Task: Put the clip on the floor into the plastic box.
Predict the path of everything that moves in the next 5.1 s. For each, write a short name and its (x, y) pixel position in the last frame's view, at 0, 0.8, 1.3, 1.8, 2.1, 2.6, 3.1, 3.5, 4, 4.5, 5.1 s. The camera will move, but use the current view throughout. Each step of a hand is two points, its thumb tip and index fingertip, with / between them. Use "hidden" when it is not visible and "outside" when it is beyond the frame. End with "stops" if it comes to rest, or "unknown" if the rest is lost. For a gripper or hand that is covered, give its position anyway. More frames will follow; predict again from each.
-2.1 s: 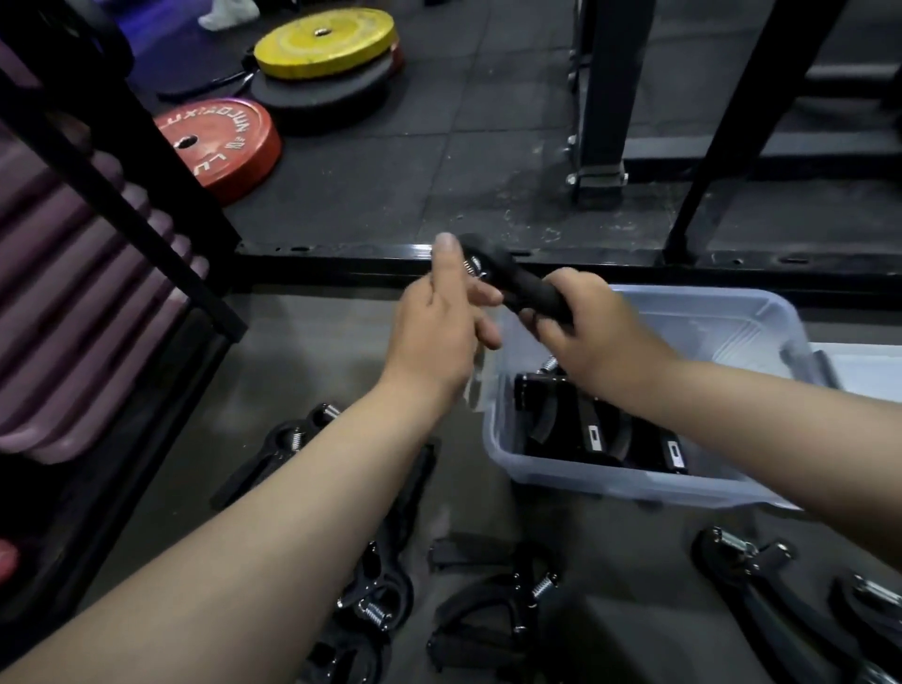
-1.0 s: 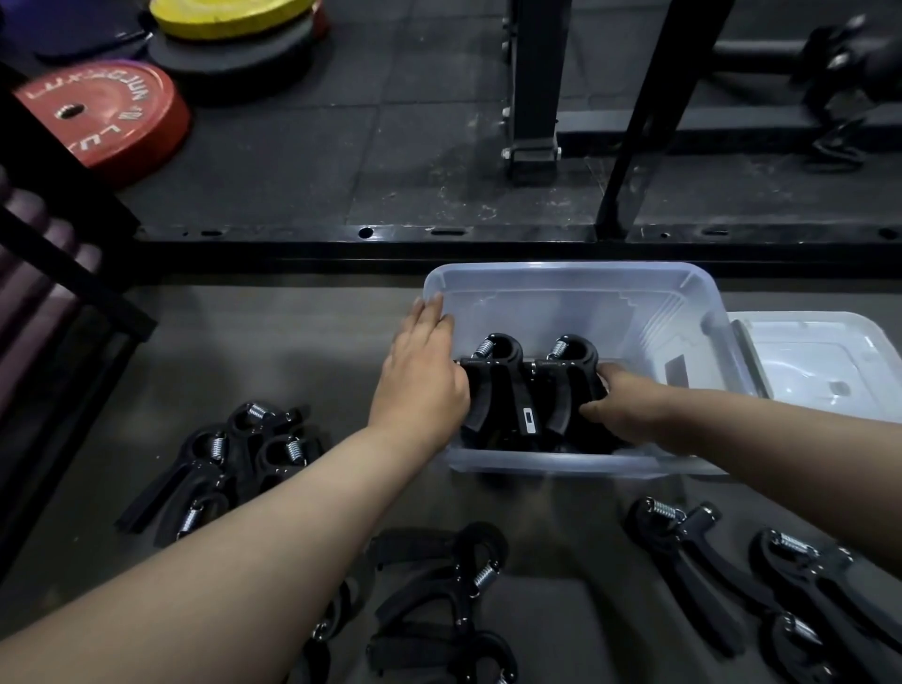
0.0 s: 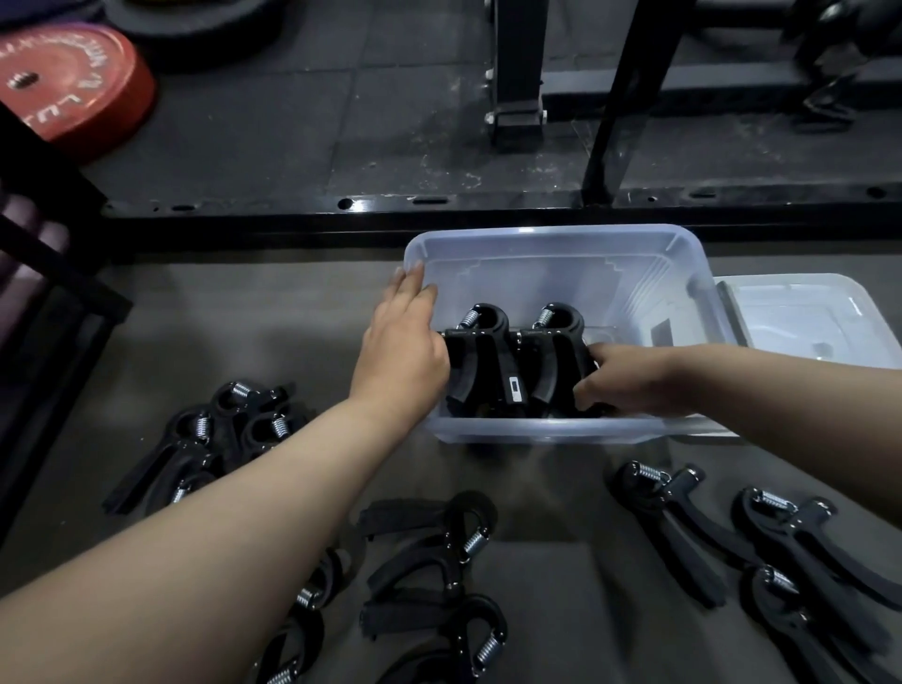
black hand grip strengthener: (552, 362) (559, 330) stops
black hand grip strengthener: (272, 434) (272, 434) (274, 450) (264, 464) (248, 376) (416, 269) (492, 345) (475, 345) (475, 353) (473, 355) (481, 358)
left hand: (419, 329)/(430, 278) (374, 356)/(373, 316) (300, 449)/(232, 429) (289, 478)/(262, 451) (253, 369)/(295, 360) (401, 263)/(439, 267) (408, 330)/(414, 270) (408, 329)/(414, 269) (407, 329)/(413, 270) (408, 326)/(413, 269) (383, 320)/(375, 300)
right hand: (581, 406)/(572, 387) (376, 315)/(386, 272) (374, 322)/(387, 270) (370, 322)/(386, 269) (360, 318)/(381, 274) (440, 291)/(434, 234) (525, 348)/(533, 350) (486, 363)/(508, 351) (501, 372)/(520, 351) (495, 371)/(520, 352) (378, 299)/(381, 256)

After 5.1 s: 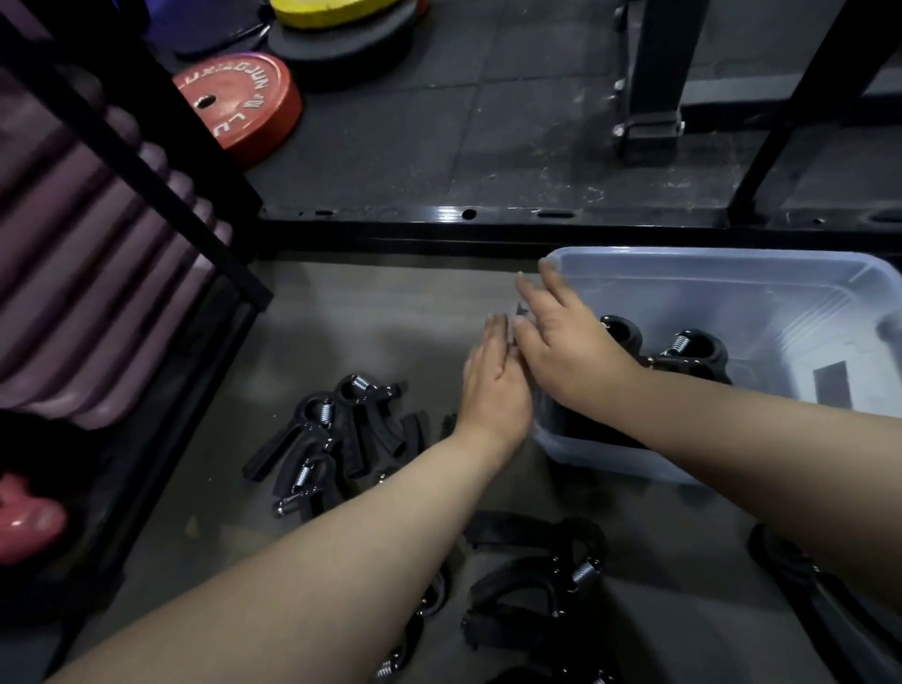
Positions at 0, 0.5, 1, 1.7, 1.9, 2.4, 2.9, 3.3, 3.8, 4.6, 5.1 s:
black hand grip strengthener: (369, 416) (368, 417) (380, 422) (453, 310) (497, 292) (704, 322) (713, 383) (693, 383) (690, 382) (701, 352) (701, 352)
left hand: (520, 333)/(505, 312) (380, 428)/(373, 413) (400, 431)/(333, 405) (446, 294)/(470, 299) (491, 276)/(520, 282) (574, 328)/(563, 281) (556, 340)/(557, 282) (553, 342)/(556, 283) (549, 345)/(556, 283) (543, 335)/(537, 280) (432, 394)/(417, 364)
right hand: (518, 312)/(520, 268) (509, 331)/(521, 278) (507, 329)/(520, 280) (499, 312)/(516, 285) (510, 288)/(488, 287) (732, 336)/(728, 347) (751, 386)/(746, 394) (715, 402)/(718, 391) (682, 391)/(703, 376) (582, 339)/(599, 283) (493, 344)/(497, 302)

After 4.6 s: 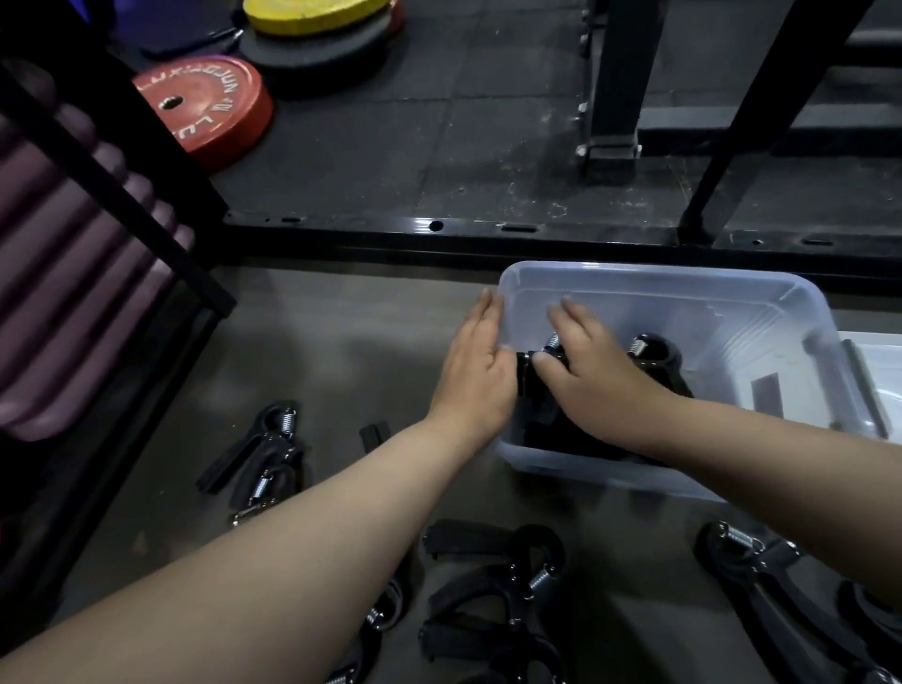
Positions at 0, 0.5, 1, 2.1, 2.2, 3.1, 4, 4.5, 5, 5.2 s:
black hand grip strengthener: (255, 444) (255, 444) (254, 450) (339, 361) (376, 352) (520, 295) (607, 352) (576, 367) (562, 369) (558, 370)
left hand: (501, 345)/(497, 292) (394, 403)/(381, 373) (266, 462)/(229, 442) (341, 355)/(339, 377) (350, 341)/(370, 370) (488, 281)/(515, 289) (500, 346)/(498, 302) stops
right hand: (537, 350)/(554, 296) (453, 354)/(459, 313) (450, 354)/(468, 326) (455, 350)/(456, 326) (451, 345)/(450, 327) (491, 244)/(460, 296) (598, 333)/(598, 352) (578, 361)/(580, 368) (596, 356)/(602, 351) (586, 364)/(599, 348)

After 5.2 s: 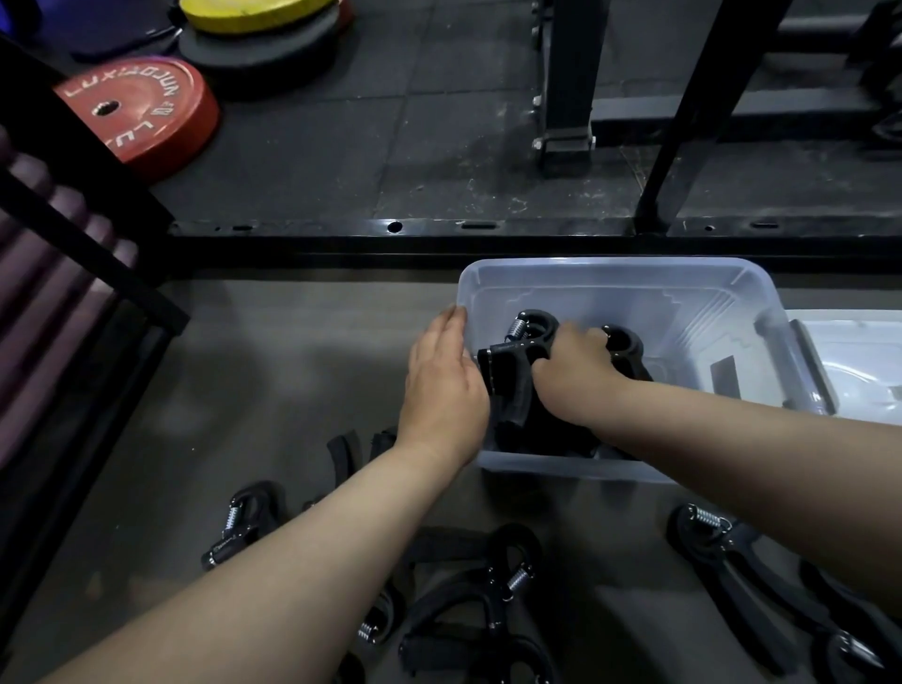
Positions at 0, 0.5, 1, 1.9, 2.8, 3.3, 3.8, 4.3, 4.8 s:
black hand grip strengthener: (381, 613) (381, 613) (381, 613) (381, 613) (381, 613) (381, 613) (348, 572) (326, 422) (333, 362)
left hand: (459, 349)/(457, 303) (459, 349)/(457, 302) (460, 349)/(456, 302) (459, 350)/(457, 304) (378, 448)/(377, 418) (385, 499)/(333, 475) (349, 557)/(337, 521) (302, 431)/(313, 433) (297, 342)/(342, 358)
right hand: (549, 360)/(561, 343) (550, 367)/(566, 348) (547, 370)/(553, 339) (552, 371)/(560, 345) (417, 369)/(425, 313) (416, 366)/(427, 312) (417, 365)/(426, 313) (417, 366)/(424, 312) (414, 366)/(416, 315)

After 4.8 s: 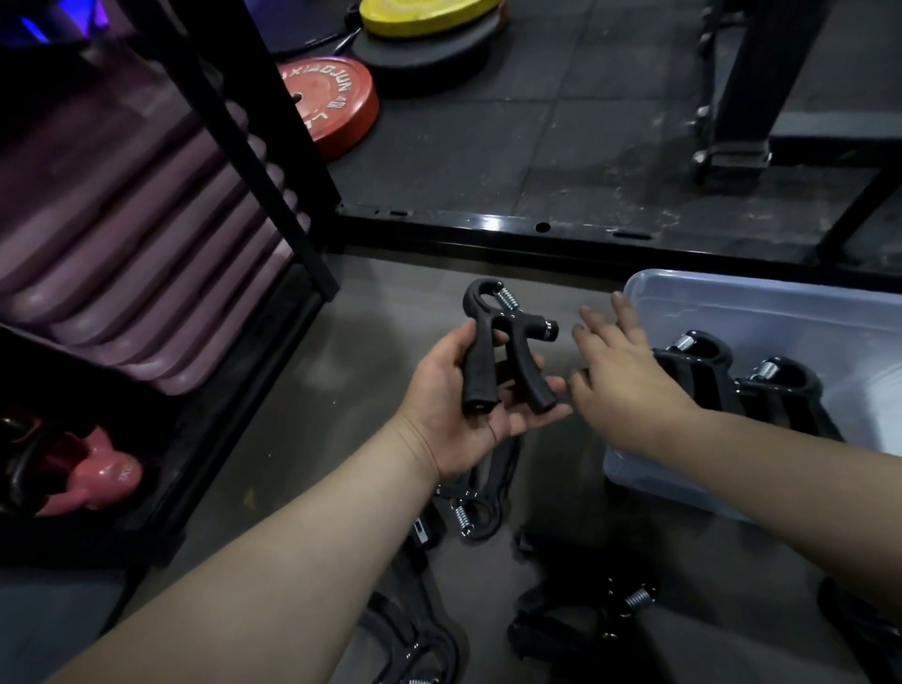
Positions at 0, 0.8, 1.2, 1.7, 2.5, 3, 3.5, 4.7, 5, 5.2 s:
black hand grip strengthener: (502, 346) (640, 321) (756, 340) (823, 400) (778, 411) (771, 411) (770, 409) (789, 394) stops
left hand: (482, 322)/(524, 342) (637, 327)/(615, 316) (648, 369)/(670, 328) (644, 373)/(670, 335) (641, 377)/(669, 336) (640, 379)/(670, 338) (639, 379)/(668, 340) (475, 471)/(464, 446) (512, 495)/(462, 447) (505, 503)/(458, 437)
right hand: (573, 363)/(577, 315) (641, 318)/(626, 320) (770, 324)/(752, 327) (846, 389)/(837, 395) (809, 395)/(793, 408) (815, 402)/(797, 407) (798, 385)/(821, 357) (573, 369)/(578, 324) stops

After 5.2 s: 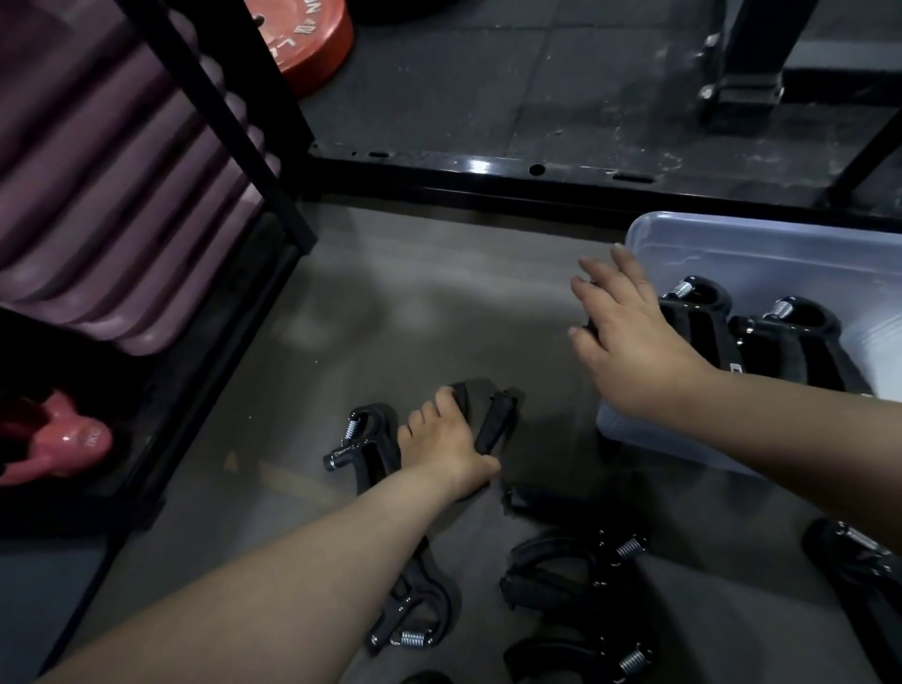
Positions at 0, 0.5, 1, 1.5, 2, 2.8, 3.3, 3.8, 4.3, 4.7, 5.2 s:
black hand grip strengthener: (478, 434) (479, 400) (542, 300) (692, 279) (756, 313) (733, 327) (743, 326) (741, 322) (723, 312) stops
left hand: (497, 460)/(448, 395) (504, 417)/(451, 383) (580, 311)/(518, 293) (652, 288)/(654, 242) (633, 312)/(650, 267) (632, 311)/(650, 273) (633, 311)/(651, 273) (633, 310)/(651, 271) (634, 309)/(650, 268) (612, 315)/(613, 267) (407, 430)/(348, 419)
right hand: (574, 320)/(577, 272) (575, 320)/(579, 271) (573, 318)/(560, 305) (653, 271)/(647, 306) (765, 305)/(788, 346) (704, 337)/(743, 319) (732, 336)/(770, 313) (735, 304)/(763, 291) (680, 323)/(695, 271) (623, 299)/(625, 251) (599, 323)/(622, 254)

